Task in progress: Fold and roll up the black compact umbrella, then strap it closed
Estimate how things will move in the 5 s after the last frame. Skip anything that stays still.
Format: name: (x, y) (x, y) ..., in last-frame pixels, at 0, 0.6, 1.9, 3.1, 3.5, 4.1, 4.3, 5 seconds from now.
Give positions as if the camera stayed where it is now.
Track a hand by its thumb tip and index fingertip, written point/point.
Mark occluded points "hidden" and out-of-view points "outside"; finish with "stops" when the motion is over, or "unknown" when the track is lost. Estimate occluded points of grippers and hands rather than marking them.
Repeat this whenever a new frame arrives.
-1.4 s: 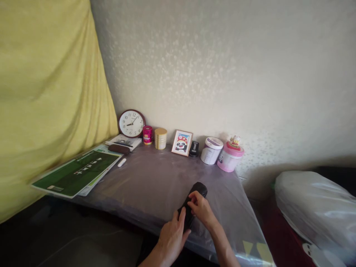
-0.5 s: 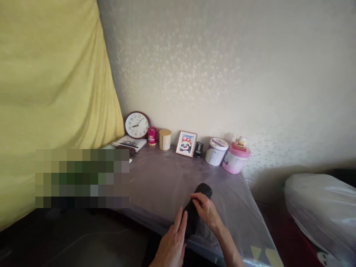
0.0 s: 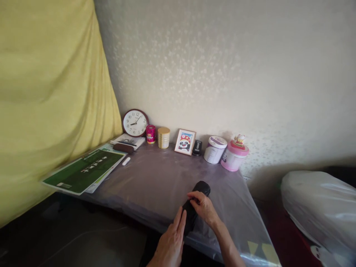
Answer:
black compact umbrella: (193, 206) (194, 206) (189, 204) (207, 191) (207, 193) (208, 199) (210, 203) (218, 214)
left hand: (174, 241)/(185, 212) (173, 240)/(184, 212) (164, 222)/(173, 197) unknown
right hand: (193, 201)/(187, 196) (212, 206)/(207, 201) (234, 219)/(229, 216) (252, 204)/(246, 203) unknown

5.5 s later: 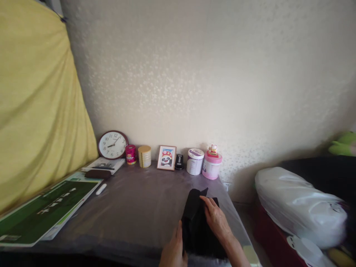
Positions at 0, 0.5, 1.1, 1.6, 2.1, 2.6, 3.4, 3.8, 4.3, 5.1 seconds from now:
left hand: (181, 257)/(182, 220) (178, 255)/(186, 226) (185, 251)/(187, 233) (185, 249)/(188, 226) (181, 244)/(191, 226) (181, 246)/(190, 224) (183, 262)/(188, 224) (186, 265)/(187, 227) (184, 253)/(185, 232) (185, 249)/(192, 226)
right hand: (207, 206)/(200, 197) (197, 196)/(192, 196) (188, 202)/(184, 201) (186, 203)/(183, 204) (189, 200)/(186, 204) (204, 195)/(199, 194) (214, 214)/(214, 212) (193, 199)/(193, 198) (185, 202)/(186, 201) (182, 212)/(178, 217)

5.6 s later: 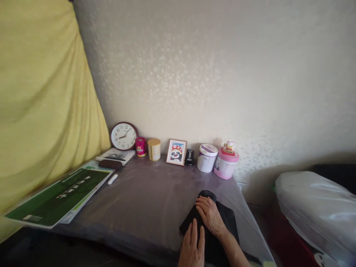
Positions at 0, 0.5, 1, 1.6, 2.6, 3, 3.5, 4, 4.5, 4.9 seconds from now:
left hand: (193, 244)/(202, 227) (191, 245)/(200, 226) (190, 252)/(198, 226) outside/(198, 226) outside/(198, 228) outside/(197, 236) (194, 252)/(196, 238) (199, 254)/(202, 230) (198, 252)/(200, 226) (199, 252)/(198, 225)
right hand: (199, 207)/(194, 205) (200, 197)/(196, 197) (201, 202)/(196, 201) (240, 223)/(236, 225) (217, 199)/(214, 202) (203, 196)/(202, 196) (197, 200)/(195, 200) (193, 208)/(190, 211) (200, 208)/(195, 205) (205, 193)/(200, 191)

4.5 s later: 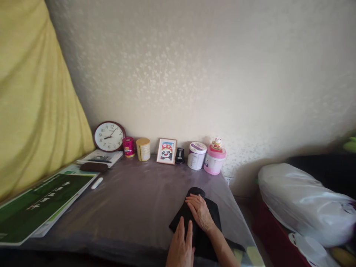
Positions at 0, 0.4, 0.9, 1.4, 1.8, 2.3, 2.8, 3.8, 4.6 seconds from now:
left hand: (188, 247)/(190, 222) (189, 247)/(188, 221) (184, 256)/(187, 221) (181, 260)/(186, 221) (181, 261)/(187, 221) (181, 263)/(187, 221) (183, 264)/(187, 224) (187, 254)/(188, 219) (177, 255)/(183, 216)
right hand: (190, 204)/(185, 202) (194, 189)/(190, 188) (196, 198)/(193, 193) (220, 209)/(217, 211) (218, 209)/(216, 213) (209, 196)/(207, 201) unknown

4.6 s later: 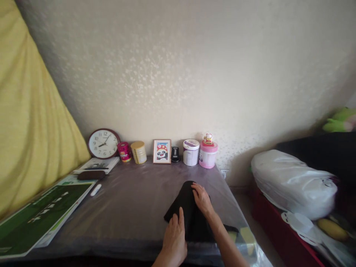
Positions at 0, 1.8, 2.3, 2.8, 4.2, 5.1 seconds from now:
black compact umbrella: (190, 211) (199, 213) (199, 217) (201, 219) (196, 217) (196, 218)
left hand: (176, 244)/(181, 209) (179, 237)/(181, 216) (185, 244)/(182, 212) (184, 248)/(178, 216) (185, 247)/(179, 224) (182, 243)/(189, 218)

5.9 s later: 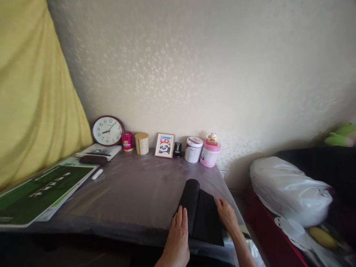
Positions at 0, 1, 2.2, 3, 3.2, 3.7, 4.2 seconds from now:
left hand: (182, 246)/(185, 211) (181, 250)/(185, 211) (188, 231)/(190, 213) (190, 235)/(187, 208) (191, 235)/(187, 208) (188, 239)/(186, 208) (179, 246)/(186, 209)
right hand: (217, 200)/(214, 201) (192, 186)/(192, 186) (182, 196)/(180, 202) (189, 180)/(185, 180) (203, 183)/(201, 181) (211, 198)/(210, 201) (208, 196)/(207, 203)

